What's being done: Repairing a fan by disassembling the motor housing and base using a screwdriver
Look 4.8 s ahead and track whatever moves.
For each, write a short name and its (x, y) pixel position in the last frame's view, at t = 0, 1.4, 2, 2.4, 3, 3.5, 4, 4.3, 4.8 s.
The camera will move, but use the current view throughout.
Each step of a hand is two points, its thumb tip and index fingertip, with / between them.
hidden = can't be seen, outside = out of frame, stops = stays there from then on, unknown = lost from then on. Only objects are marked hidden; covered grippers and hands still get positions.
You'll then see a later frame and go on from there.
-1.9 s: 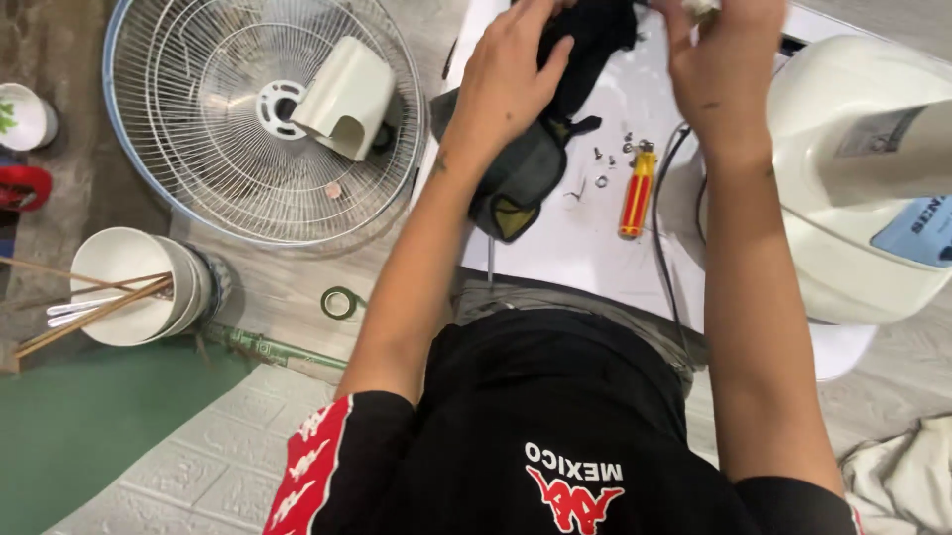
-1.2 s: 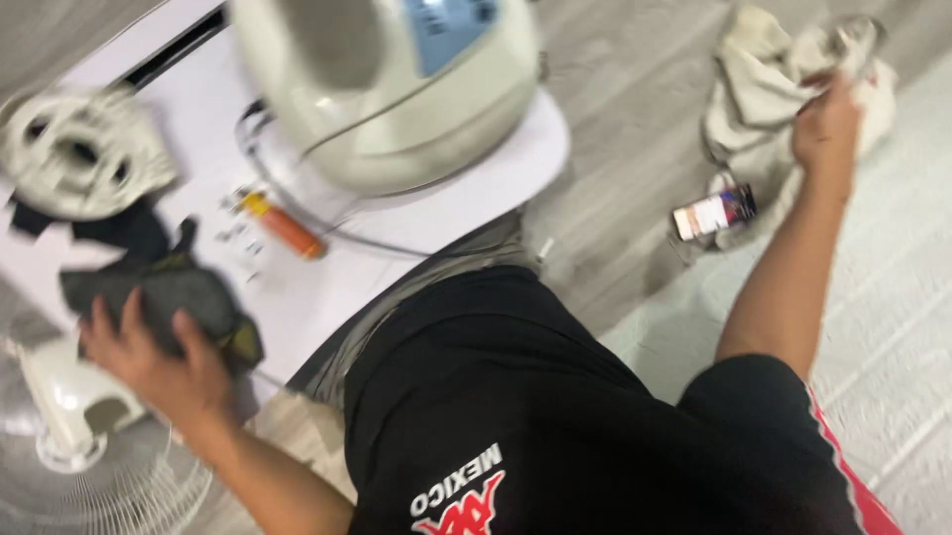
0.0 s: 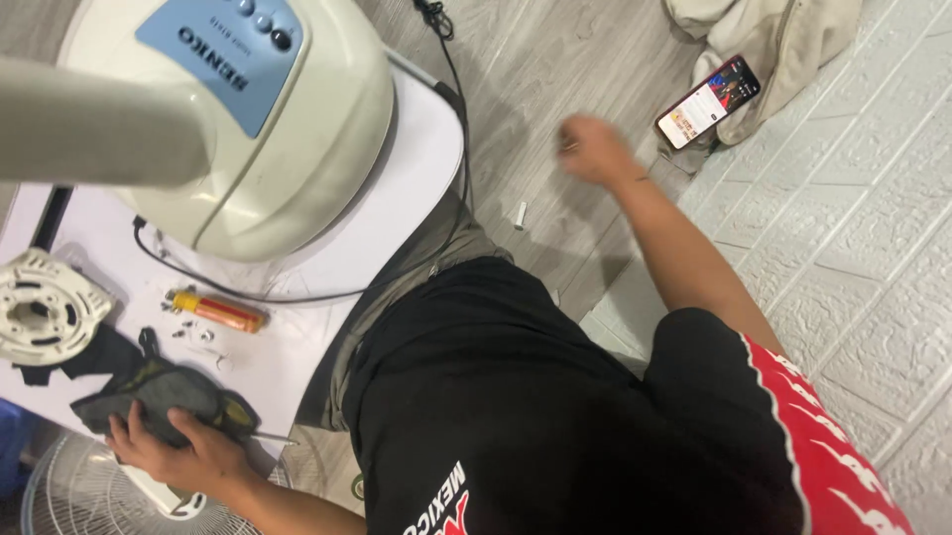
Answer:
white folding lap table: (238, 275) (252, 237) (203, 225) (189, 199) (175, 161) (140, 160) (56, 138) (45, 143) (51, 154)
brass link arm: (567, 141) (425, 61) hidden hidden hidden hidden hidden hidden hidden
gray cloth with yellow lining: (164, 401) outside stops
left hand: (173, 405)/(141, 399) (187, 432)/(156, 438) (141, 421)/(109, 429) (68, 390)/(36, 399) (40, 333)/(40, 349) (3, 350)/outside outside outside (13, 373)/outside
right hand: (571, 152)/(564, 139) (396, 59)/(375, 1) (321, 39)/outside outside outside outside outside outside outside

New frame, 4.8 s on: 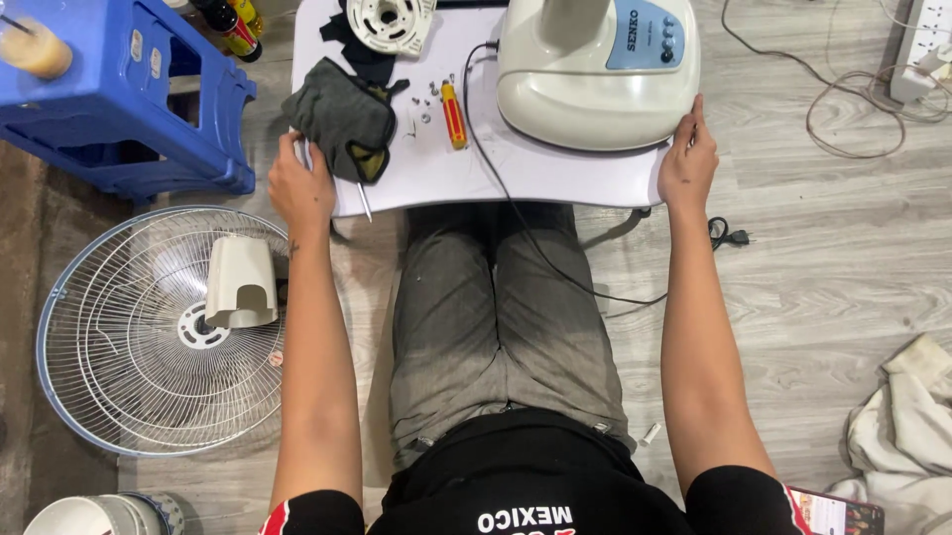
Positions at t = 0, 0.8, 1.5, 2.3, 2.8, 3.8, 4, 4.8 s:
white folding lap table: (483, 104) (489, 213) (492, 239) (522, 245) stops
white Senko fan body with motor: (592, 62) (592, 62) (592, 62) (592, 62) (621, 154) (616, 166) (620, 164) (636, 161)
brass link arm: hidden hidden hidden (764, 228) (680, 178) (684, 180) (683, 179) (676, 179)
left hand: (313, 149)/(301, 137) (325, 283)/(310, 268) (313, 309)/(294, 290) (423, 150)/(423, 90) outside outside outside (670, 106)/outside
right hand: (688, 114)/(694, 101) (725, 225)/(728, 194) (731, 279)/(739, 251) (738, 194)/(746, 153) (632, 170)/(664, 117) stops

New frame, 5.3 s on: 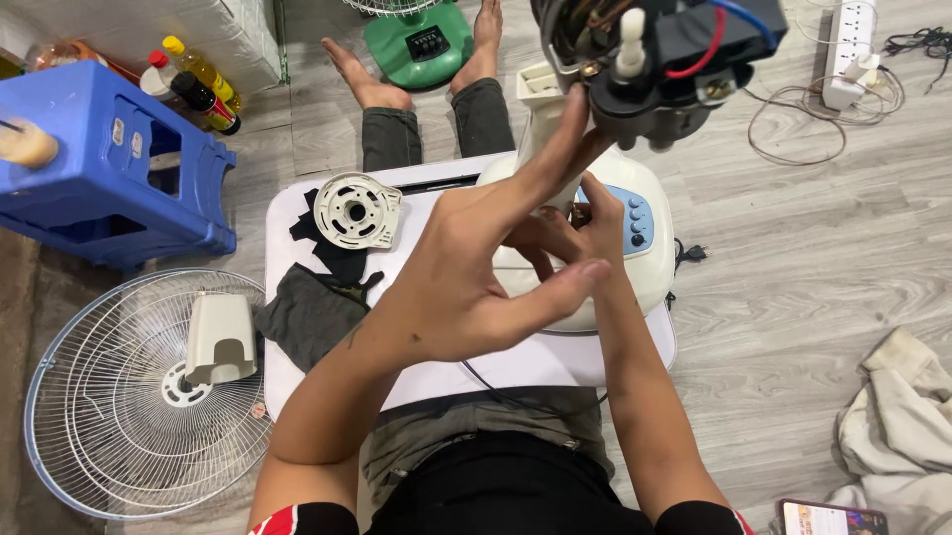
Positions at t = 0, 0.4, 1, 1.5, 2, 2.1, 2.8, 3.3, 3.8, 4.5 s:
white Senko fan body with motor: (565, 186) (551, 196) (553, 198) (550, 202) (546, 194) (546, 194) (542, 199) (544, 194) (549, 193) (544, 202)
brass link arm: (580, 214) (577, 212) (580, 210) (576, 214) (603, 232) (588, 229) (594, 159) (570, 161) (614, 188) (590, 139)
left hand: (586, 278)/(575, 98) (520, 172)/(462, 43) (462, 36)/outside (525, 166)/(520, 103) (534, 271)/(533, 230) (541, 261)/(537, 218) (467, 68)/(473, 33) outside/(511, 20) outside/(514, 14) (520, 7)/(516, 34)
right hand: (542, 212)/(555, 179) (539, 210)/(556, 166) (541, 209)/(557, 165) (541, 211)/(556, 173) (616, 231)/(584, 224) (604, 225)/(572, 214) (623, 162)/(609, 155) (586, 163)/(580, 159) (618, 168)/(608, 171) (505, 179)/(562, 137)

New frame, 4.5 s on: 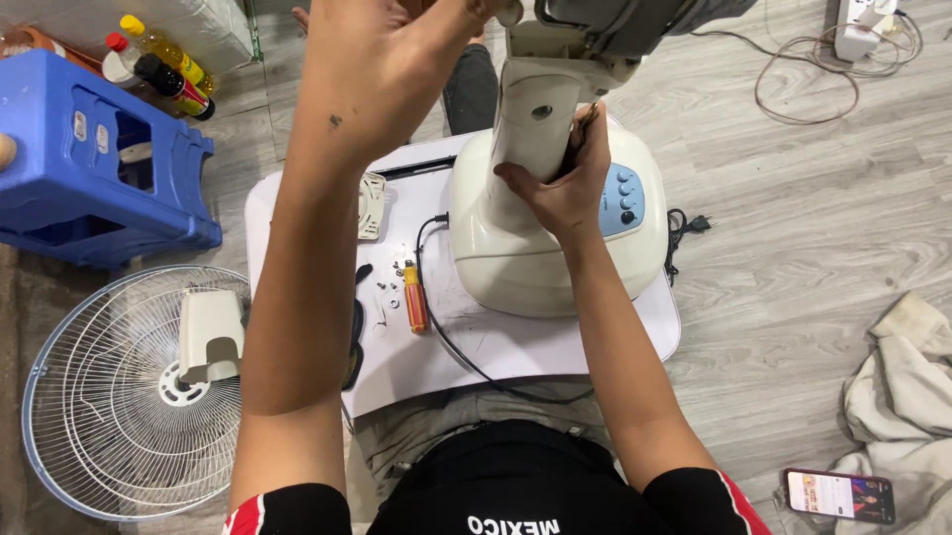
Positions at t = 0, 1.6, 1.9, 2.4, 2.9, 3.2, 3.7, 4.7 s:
brass link arm: (585, 119) (474, 318) stops
red and yellow screwdriver handle: (415, 297) (415, 297) (415, 297) (401, 278) (393, 331) (393, 366) (402, 382) (439, 367)
steel screwdriver shaft: (347, 407) (347, 407) (347, 407) (347, 407) (342, 407) (334, 440) (363, 420) (408, 375)
left hand: outside/(494, 7) (526, 131)/(507, 102) (515, 136)/(506, 110) (341, 261)/(331, 258) (351, 409)/(339, 406) (317, 471)/(317, 460) (317, 444)/(331, 430) (360, 366)/(377, 350)
right hand: (495, 167)/(555, 118) (478, 331)/(473, 313) (437, 333)/(434, 311) (428, 313)/(420, 287) (443, 340)/(424, 292) (431, 372)/(409, 359) (439, 396)/(414, 384) (460, 379)/(445, 365)

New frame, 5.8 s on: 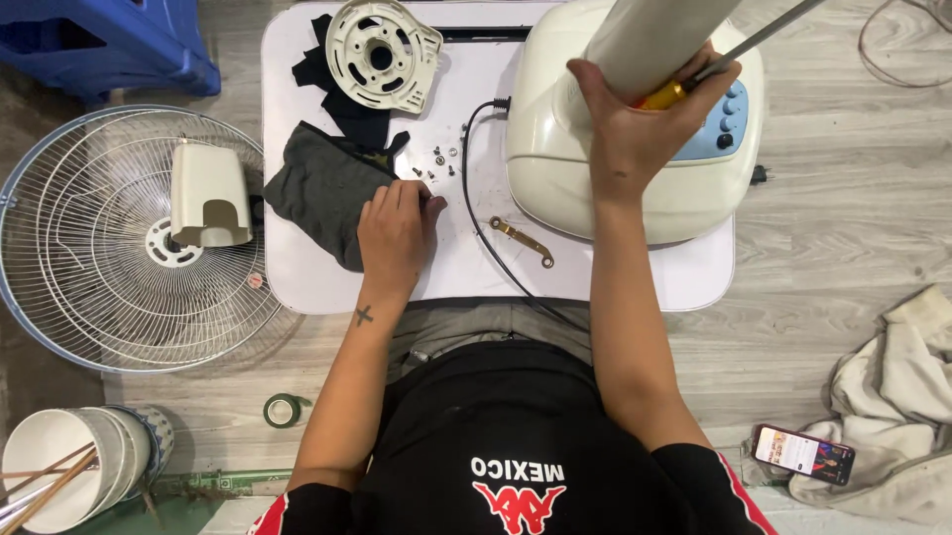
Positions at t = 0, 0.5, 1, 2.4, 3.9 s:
white Senko fan body with motor: (625, 97) (633, 101) (612, 95) (631, 116) (623, 110)
red and yellow screwdriver handle: (654, 101) (680, 101) (663, 94) (736, 116) (771, 255)
steel screwdriver shaft: (762, 36) (771, 34) hidden outside (748, 96)
left hand: (439, 198)/(424, 197) (447, 206)/(443, 197) (462, 226)/(458, 214) (723, 29)/outside outside
right hand: (566, 60)/(680, 49) (596, 76)/(698, 48) (583, 108)/(678, 1) (725, 54)/outside (729, 210)/(765, 151)

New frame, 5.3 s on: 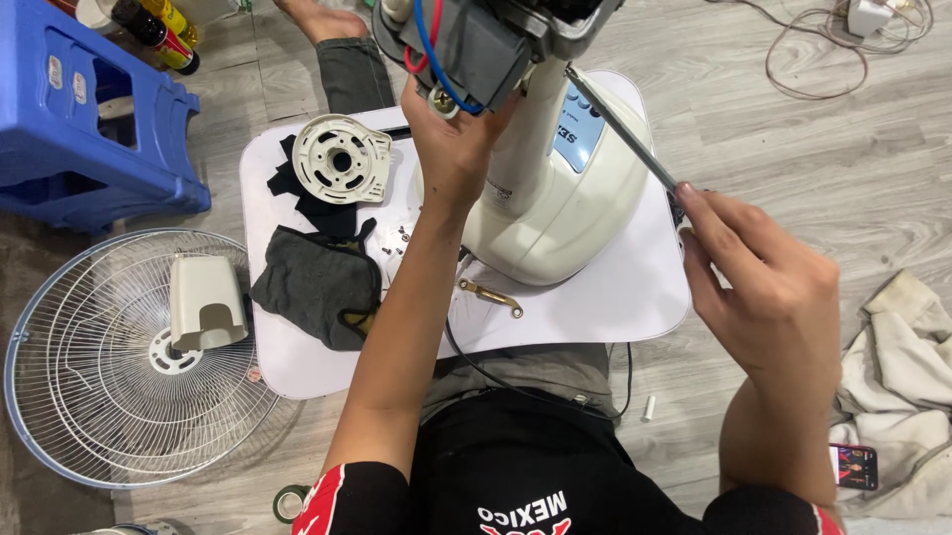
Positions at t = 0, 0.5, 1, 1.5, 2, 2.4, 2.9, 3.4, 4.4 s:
red and yellow screwdriver handle: hidden (764, 240) (771, 239) (770, 234) (777, 247) (775, 231) (773, 226) (806, 220) (790, 221)
steel screwdriver shaft: (622, 131) (633, 128) (645, 125) (655, 126) (651, 129) (653, 125) (658, 121) stops
left hand: (510, 101)/(454, 49) (541, 107)/(504, 49) (569, 117)/(526, 54) (567, 117)/(526, 47) (563, 115)/(531, 54) stops
right hand: (699, 235)/(684, 188) (733, 214)/(705, 187) (740, 198)/(726, 188) (777, 231)/(783, 180) (747, 276)/(760, 186) (761, 234)/(750, 191) (789, 217)/(766, 170) (779, 211)/(815, 178) (773, 215)/(797, 176)

